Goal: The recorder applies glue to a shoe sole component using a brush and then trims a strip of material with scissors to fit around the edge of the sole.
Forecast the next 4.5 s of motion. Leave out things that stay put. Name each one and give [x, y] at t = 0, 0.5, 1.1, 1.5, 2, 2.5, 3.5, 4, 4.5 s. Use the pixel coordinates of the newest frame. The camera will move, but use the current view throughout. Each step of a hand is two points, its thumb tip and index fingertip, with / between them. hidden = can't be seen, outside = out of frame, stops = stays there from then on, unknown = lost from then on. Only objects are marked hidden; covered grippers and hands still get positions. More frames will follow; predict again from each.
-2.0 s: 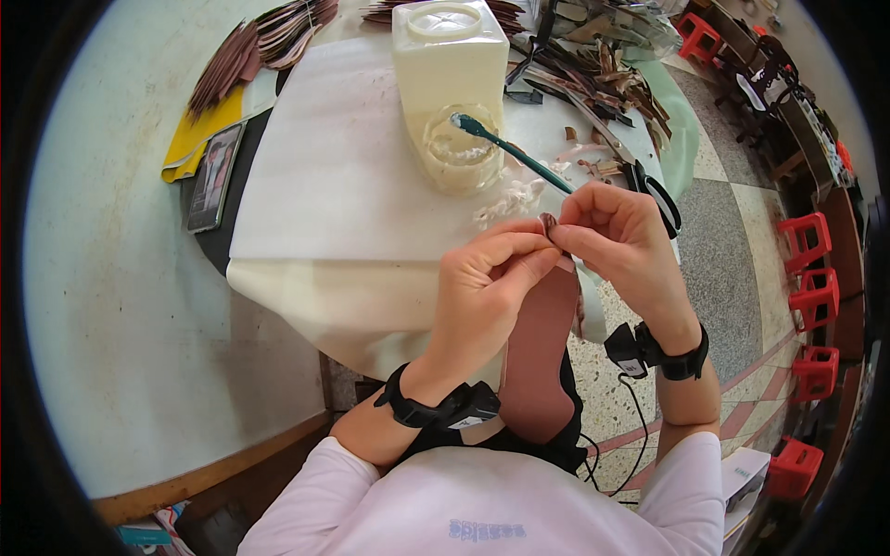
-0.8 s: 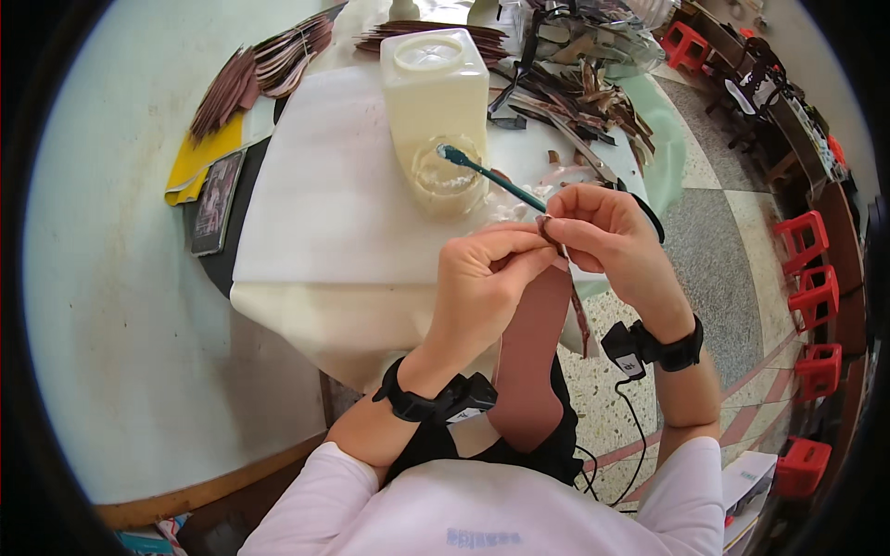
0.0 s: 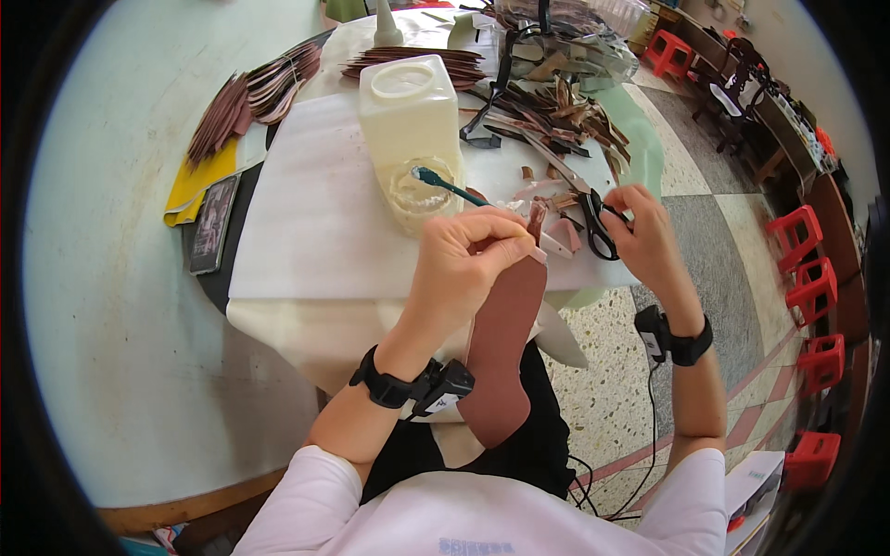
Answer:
reddish-brown shoe insole: [501, 345] [507, 346] [503, 356] [515, 360] [522, 360] stops
pink edging strip: [537, 225] [542, 231] [544, 240] [569, 248] [571, 263] [572, 266] [574, 266] [575, 265] [570, 256]
black-handled scissors: [585, 195] [582, 194] [653, 226] [662, 294] [658, 287] [664, 289] [669, 295] [673, 293] [673, 285]
left hand: [525, 243]/[530, 244] [534, 255]/[538, 256] [535, 260]/[541, 264] [553, 274]/[559, 268] [554, 283]/[563, 272] [560, 281]/[567, 274] [560, 284]/[567, 277] [561, 284]/[566, 275] [552, 279]/[561, 271]
right hand: [611, 210]/[616, 199] [608, 241]/[609, 218] [658, 293]/[652, 260] [687, 392]/[693, 336] [687, 380]/[707, 323] [689, 385]/[702, 326] [704, 352]/[712, 332] [695, 367]/[706, 325] [696, 366]/[707, 325]

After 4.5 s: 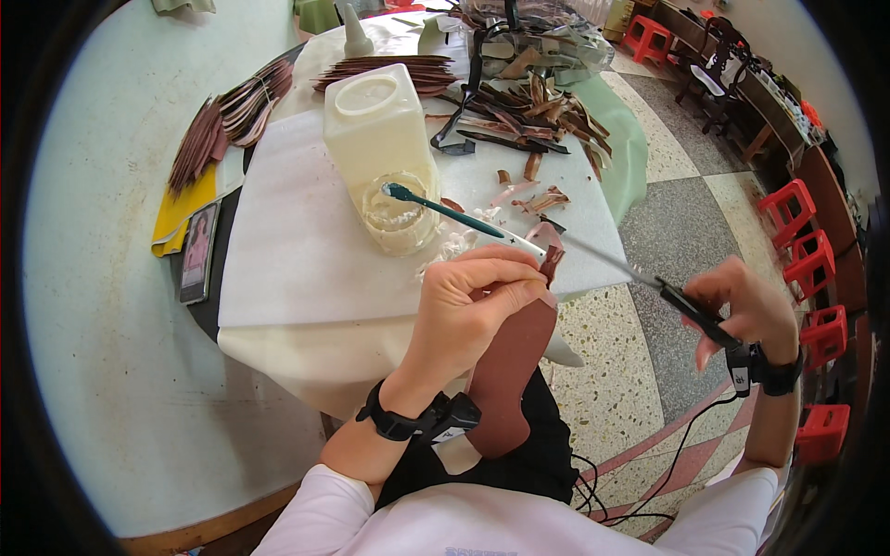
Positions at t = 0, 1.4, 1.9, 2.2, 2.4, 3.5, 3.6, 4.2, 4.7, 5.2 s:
reddish-brown shoe insole: [506, 370] [465, 389] [448, 386] [443, 385] [445, 385] [452, 377] stops
pink edging strip: [551, 264] [490, 278] [500, 287] [479, 310] [481, 310] [481, 305] [481, 305] [489, 312] [503, 341] [492, 339]
black-handled scissors: [662, 286] [577, 195] stops
left hand: [534, 290]/[542, 281] [478, 302]/[486, 292] [456, 304]/[464, 301] [445, 298]/[454, 295] [449, 297]/[455, 296] [456, 298]/[462, 290] stops
right hand: [691, 366]/[701, 322] [500, 271]/[488, 280] [518, 289]/[520, 282] [504, 321]/[500, 311] [504, 320]/[498, 308] [505, 324]/[494, 305] [504, 324]/[494, 305] [500, 318]/[497, 307] [490, 306]/[488, 313] [485, 313]/[479, 319]

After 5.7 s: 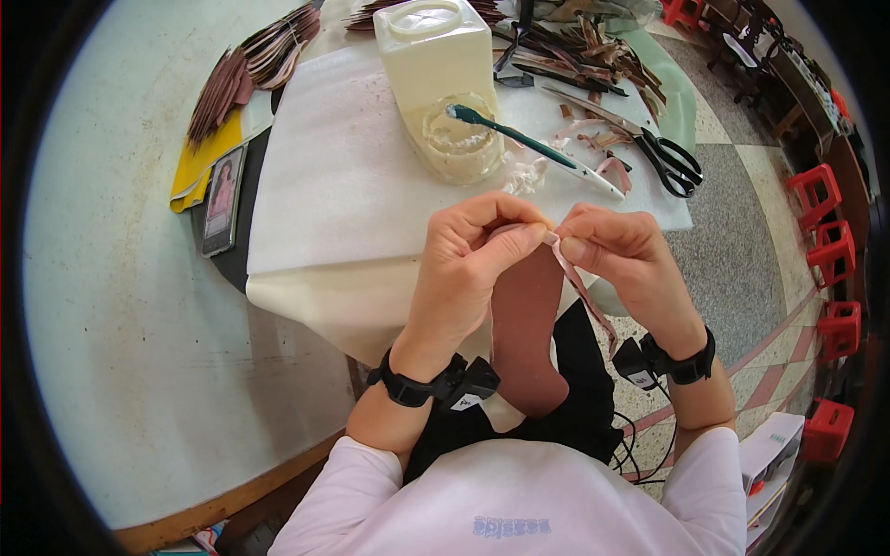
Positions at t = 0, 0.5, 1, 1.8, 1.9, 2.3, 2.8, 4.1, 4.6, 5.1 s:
pink edging strip: [573, 275] [577, 287] [568, 275] [562, 269] [561, 271] [558, 270] [557, 274] [555, 312] [565, 312] [559, 324]
left hand: [536, 227]/[545, 222] [550, 237]/[554, 232] [546, 234]/[548, 229] [551, 237]/[555, 233] [550, 235]/[554, 232] [545, 231]/[546, 230] [541, 234]/[546, 229] [544, 237]/[549, 229] [545, 232]/[558, 236] [562, 249]/[567, 242]
right hand: [566, 247]/[554, 251] [565, 244]/[558, 244] [581, 280]/[576, 245] [577, 300]/[567, 278] [575, 302]/[565, 281] [577, 310]/[561, 284] [576, 326]/[558, 296] [561, 304]/[558, 306] [561, 256]/[572, 264] [557, 256]/[549, 266]

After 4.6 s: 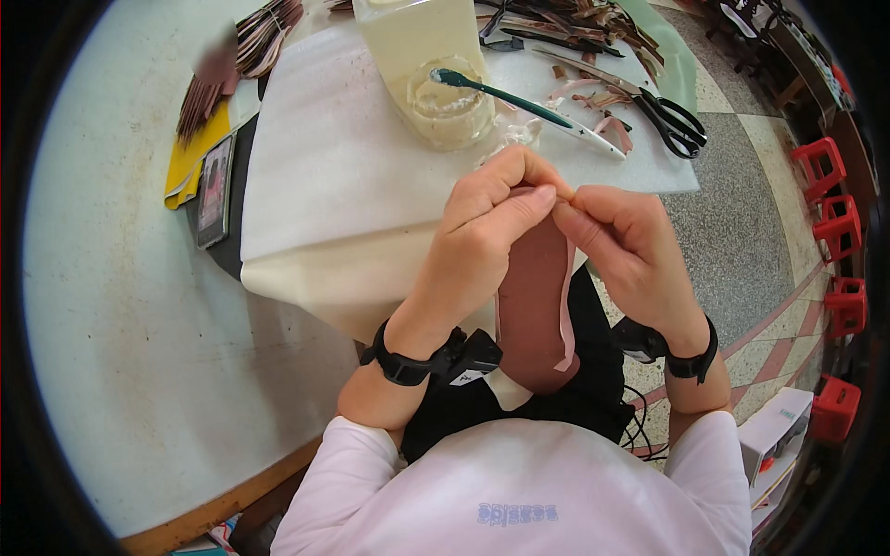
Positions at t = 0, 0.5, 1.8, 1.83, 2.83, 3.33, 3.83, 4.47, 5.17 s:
reddish-brown shoe insole: [534, 292] [529, 296] [514, 338] [513, 332] [628, 283] [631, 261] [635, 266] [635, 271] [603, 292]
pink edging strip: [567, 278] [561, 291] [530, 330] [529, 329] [593, 310] [605, 291] [604, 303] [611, 289] [599, 288]
left hand: [542, 193]/[556, 198] [561, 210]/[566, 203] [465, 272]/[486, 266] [460, 274]/[479, 270] [503, 319]/[523, 302] [521, 303]/[539, 282] [537, 298]/[553, 284] [544, 300]/[565, 286] [545, 300]/[558, 291]
right hand: [560, 219]/[573, 227] [556, 218]/[548, 231] [502, 295]/[519, 302] [500, 297]/[517, 304] [660, 309]/[639, 292] [662, 306]/[655, 288] [619, 341]/[649, 331] [657, 290]/[671, 290] [651, 292]/[649, 282]

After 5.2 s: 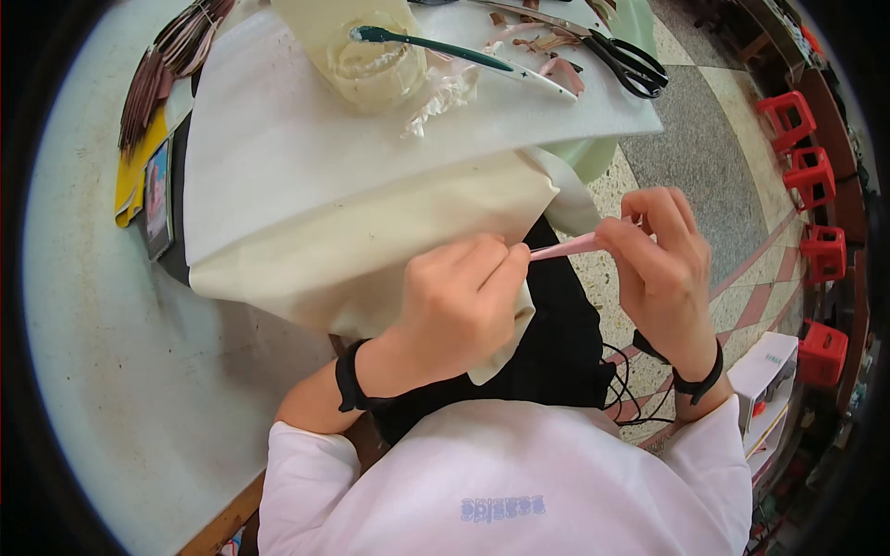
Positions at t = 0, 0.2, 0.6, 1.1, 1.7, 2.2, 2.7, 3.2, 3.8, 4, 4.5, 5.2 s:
reddish-brown shoe insole: [570, 250] [575, 261] [560, 282] [556, 288] [565, 289] [565, 280] [580, 286] [580, 292] [621, 293] [653, 262] [633, 144] [605, 83]
pink edging strip: [565, 246] [569, 257] [557, 272] [544, 269] [550, 275] [556, 254] [574, 253] [574, 265] [612, 248] [646, 211] [579, 114] [557, 62]
left hand: [505, 265]/[518, 254] [508, 270]/[522, 261] [516, 277]/[527, 276] [516, 269]/[530, 264] [528, 290]/[531, 276] [539, 262]/[545, 256] [545, 270]/[540, 273] [550, 273]/[547, 277] [582, 273]/[587, 272] [613, 246]/[614, 245] [556, 145]/[556, 157] [546, 106]/[549, 108]
right hand: [624, 247]/[621, 236] [625, 263]/[622, 249] [599, 280]/[601, 272] [564, 269]/[569, 272] [589, 267]/[596, 266] [571, 259]/[585, 252] [606, 242]/[599, 239] [602, 252]/[597, 251] [624, 216]/[622, 220] [668, 177]/[660, 185] [670, 62]/[656, 56] [650, 86]/[631, 57]

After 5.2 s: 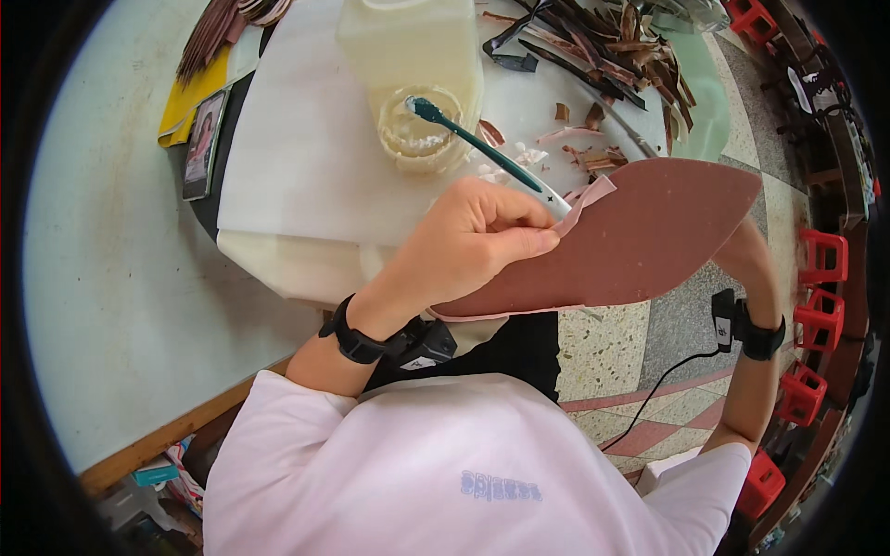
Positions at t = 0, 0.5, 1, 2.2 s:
reddish-brown shoe insole: [612, 243] [616, 365] [564, 422] [597, 397]
pink edging strip: [581, 204] [592, 304] [565, 354] [574, 323]
black-handled scissors: [645, 147] [648, 261] [639, 357] [601, 309]
left hand: [547, 246]/[552, 244] [542, 320]/[549, 314] [521, 358]/[529, 355] [553, 337]/[552, 332]
right hand: [675, 229]/[676, 188] [718, 355]/[698, 333] [718, 417]/[657, 377] [689, 381]/[638, 355]

